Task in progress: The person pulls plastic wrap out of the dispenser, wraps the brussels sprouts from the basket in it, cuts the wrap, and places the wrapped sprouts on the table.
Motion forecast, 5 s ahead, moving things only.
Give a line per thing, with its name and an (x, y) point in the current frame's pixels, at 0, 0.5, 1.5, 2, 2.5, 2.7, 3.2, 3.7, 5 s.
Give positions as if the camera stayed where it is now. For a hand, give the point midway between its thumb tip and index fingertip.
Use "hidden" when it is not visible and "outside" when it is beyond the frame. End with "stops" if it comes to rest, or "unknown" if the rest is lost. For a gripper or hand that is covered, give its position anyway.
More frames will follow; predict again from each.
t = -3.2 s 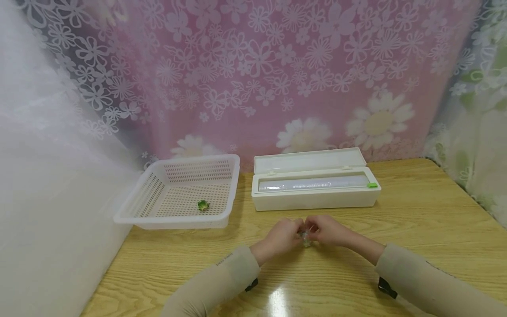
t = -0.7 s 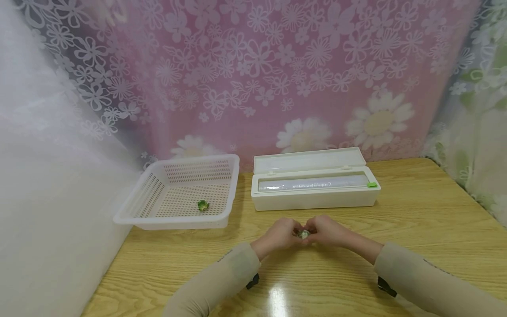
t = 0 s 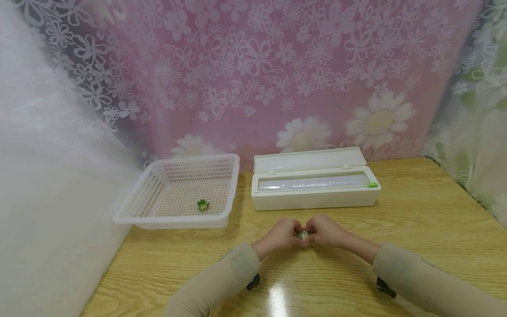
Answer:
brussels sprout in plastic wrap: (303, 235) (304, 234) (304, 230) (306, 233) (306, 227) (305, 227) (303, 226) (303, 227) (304, 222)
left hand: (310, 239) (309, 238) (308, 229) (309, 232) (309, 225) (307, 221) (309, 223) (310, 223) (307, 215)
right hand: (311, 241) (306, 238) (305, 235) (307, 239) (305, 229) (305, 227) (306, 224) (306, 224) (305, 220)

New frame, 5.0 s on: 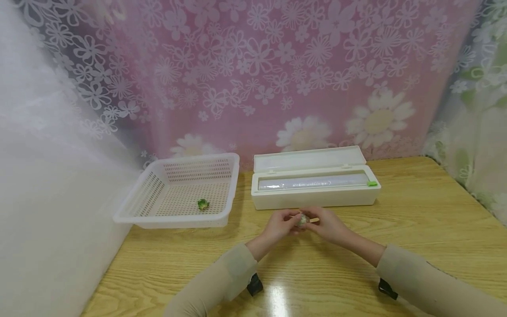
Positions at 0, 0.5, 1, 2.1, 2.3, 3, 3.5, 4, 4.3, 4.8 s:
left hand: (307, 214) (308, 220) (310, 224) (305, 219) (305, 219) (305, 217) (307, 221) stops

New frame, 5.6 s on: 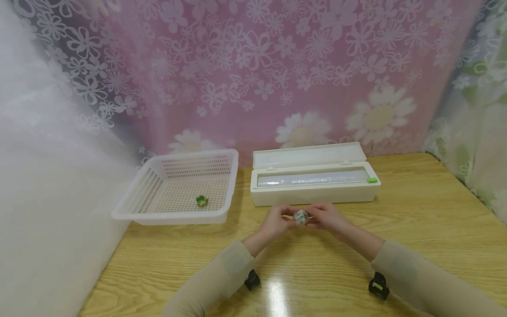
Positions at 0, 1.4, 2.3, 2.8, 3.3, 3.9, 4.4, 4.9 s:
brussels sprout in plastic wrap: (301, 217) (333, 210) (390, 207) (392, 205) (392, 207) stops
left hand: (306, 217) (290, 220) (274, 220) (274, 221) (275, 222) (273, 219) (274, 214) (276, 203)
right hand: (308, 211) (335, 211) (391, 208) (394, 205) (394, 208) (392, 206) (390, 205) (380, 199)

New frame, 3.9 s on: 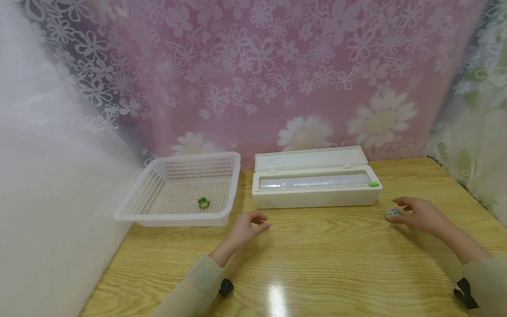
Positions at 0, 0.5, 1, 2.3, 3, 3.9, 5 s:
left hand: (274, 222) (275, 217) (278, 206) (276, 193) (275, 187) (274, 186) (277, 177)
right hand: (394, 210) (391, 209) (382, 202) (344, 189) (344, 183) (341, 182) (331, 180)

